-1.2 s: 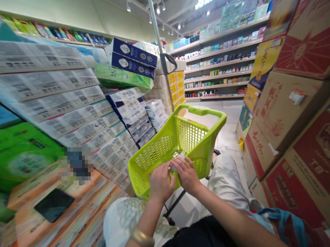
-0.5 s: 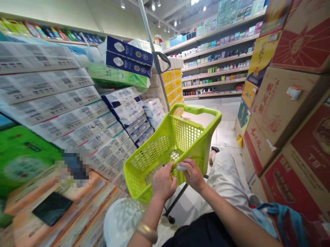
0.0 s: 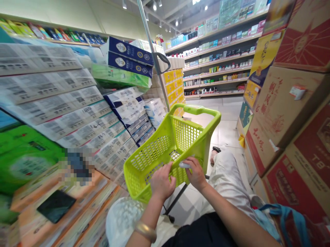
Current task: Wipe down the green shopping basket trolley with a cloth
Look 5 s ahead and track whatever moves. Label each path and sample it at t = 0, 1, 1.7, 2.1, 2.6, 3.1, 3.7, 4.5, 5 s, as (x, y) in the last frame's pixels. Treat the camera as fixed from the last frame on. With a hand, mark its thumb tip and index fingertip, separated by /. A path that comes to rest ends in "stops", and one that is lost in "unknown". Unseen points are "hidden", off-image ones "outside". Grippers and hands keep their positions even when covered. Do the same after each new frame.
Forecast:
small white cloth: (185, 165) (188, 161) (193, 159) (187, 162) (187, 161) (175, 164) (176, 159) (174, 158) (182, 152)
right hand: (188, 167)/(184, 163) (188, 162)/(188, 158) (190, 160)/(192, 156) (187, 162)/(185, 158) (188, 161)/(186, 156) (179, 166)/(172, 161) (180, 163)/(173, 159) (180, 161)/(173, 159) (183, 156)/(177, 152)

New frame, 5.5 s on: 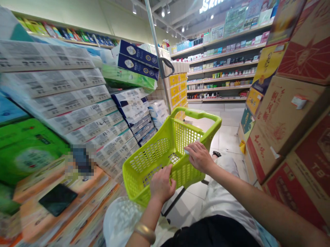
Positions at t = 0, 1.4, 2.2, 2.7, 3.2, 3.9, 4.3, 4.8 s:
green shopping basket trolley: (171, 151) (172, 150) (171, 148) (167, 154) (162, 159) stops
small white cloth: (188, 150) (183, 155) (198, 135) (188, 147) (189, 149) (198, 142) (186, 153) (182, 157)
left hand: (170, 179)/(171, 165) (169, 178)/(171, 164) (167, 170)/(170, 159) (164, 170)/(164, 157) (179, 171)/(179, 156) stops
right hand: (189, 156)/(182, 151) (187, 157)/(180, 154) (199, 139)/(194, 135) (190, 150)/(185, 144) (192, 153)/(186, 147) (198, 147)/(192, 140) (189, 156)/(182, 150) (186, 160)/(179, 154)

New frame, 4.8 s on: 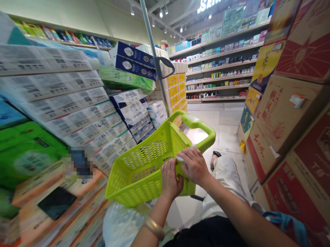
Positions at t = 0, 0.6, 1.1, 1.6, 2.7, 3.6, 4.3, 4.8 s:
green shopping basket trolley: (160, 162) (161, 162) (160, 161) (163, 158) (169, 147) (168, 146) (167, 150) (166, 150)
small white cloth: (180, 158) (183, 156) (204, 140) (202, 155) (198, 152) (188, 150) (185, 135) (177, 138)
left hand: (179, 173)/(177, 158) (179, 174)/(177, 159) (179, 174)/(179, 158) (172, 174)/(172, 163) (169, 160)/(169, 149) (185, 167)/(180, 158) (186, 175)/(182, 165) (180, 173)/(178, 163)
right hand: (185, 161)/(177, 155) (187, 160)/(179, 154) (205, 143)/(199, 138) (203, 159)/(195, 151) (200, 158)/(193, 151) (191, 157)/(185, 147) (184, 139)/(179, 138) (176, 140)/(175, 142)

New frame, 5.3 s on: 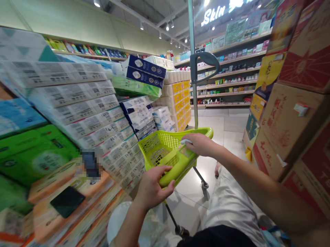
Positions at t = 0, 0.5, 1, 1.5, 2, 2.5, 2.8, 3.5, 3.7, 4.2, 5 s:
green shopping basket trolley: (173, 154) (173, 153) (178, 151) (184, 149) (184, 150) (183, 150) (183, 151) (183, 152) (183, 151) (182, 151) (180, 150)
small white cloth: (186, 142) (184, 147) (182, 149) (176, 151) (180, 152) (179, 154) (195, 144) (182, 149) (182, 149) (177, 147) (189, 144)
left hand: (172, 181)/(172, 170) (184, 172)/(177, 170) (188, 170)/(180, 169) (179, 163)/(173, 159) (178, 164)/(174, 154) (177, 165)/(173, 156) (177, 165)/(173, 158) (177, 166)/(173, 159) (175, 166)/(171, 159) (174, 165)/(170, 160) (171, 163)/(168, 156)
right hand: (186, 144)/(181, 144) (183, 150)/(179, 146) (184, 149)/(181, 149) (180, 153)/(174, 150) (184, 156)/(178, 148) (183, 157)/(177, 149) (194, 147)/(189, 140) (185, 152)/(180, 146) (184, 151)/(178, 146) (180, 147)/(176, 144) (189, 146)/(185, 140)

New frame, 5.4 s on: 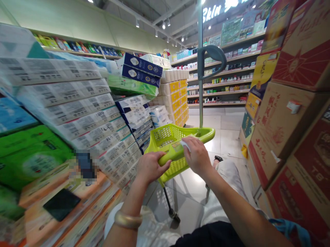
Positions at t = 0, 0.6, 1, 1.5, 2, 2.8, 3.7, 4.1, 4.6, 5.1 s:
green shopping basket trolley: (175, 149) (173, 150) (173, 150) (173, 149) (173, 149) (173, 150) (174, 149) (173, 150) (173, 151) (166, 153)
small white cloth: (185, 144) (183, 142) (170, 152) (165, 148) (164, 148) (177, 140) (174, 150) (189, 141) (194, 137) (178, 146)
left hand: (169, 161)/(166, 156) (168, 161)/(164, 156) (168, 160)/(164, 158) (168, 161)/(164, 160) (170, 162)/(165, 159) (170, 162)/(165, 158) (170, 162)/(165, 159) (169, 162)/(165, 158) (167, 163)/(164, 158) (149, 154)/(144, 141)
right hand: (185, 147)/(180, 140) (183, 145)/(179, 138) (172, 153)/(166, 147) (166, 149)/(163, 148) (167, 146)/(167, 149) (177, 141)/(175, 140) (177, 153)/(172, 145) (189, 144)/(185, 137) (194, 138)/(190, 134) (179, 148)/(176, 144)

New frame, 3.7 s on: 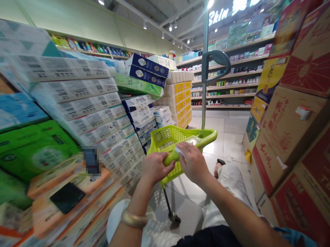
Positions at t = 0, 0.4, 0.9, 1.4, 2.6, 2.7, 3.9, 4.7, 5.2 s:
green shopping basket trolley: (178, 150) (178, 151) (177, 151) (170, 152) (156, 153) (156, 153) (152, 155) (156, 155) (150, 162)
small white cloth: (179, 150) (194, 142) (199, 138) (183, 146) (172, 151) (182, 144) (179, 161) (183, 145) (176, 132)
left hand: (174, 162)/(169, 158) (173, 162)/(169, 157) (171, 163)/(168, 158) (154, 153)/(149, 140) (168, 161)/(169, 148) (168, 162)/(169, 148) (148, 161)/(155, 158) (142, 162)/(150, 163) (168, 159)/(162, 140)
right hand: (182, 153)/(176, 145) (194, 145)/(189, 138) (198, 140)/(194, 135) (183, 148)/(180, 145) (174, 153)/(169, 149) (181, 146)/(177, 144) (181, 164)/(175, 156) (182, 139)/(177, 137) (176, 125)/(168, 122)

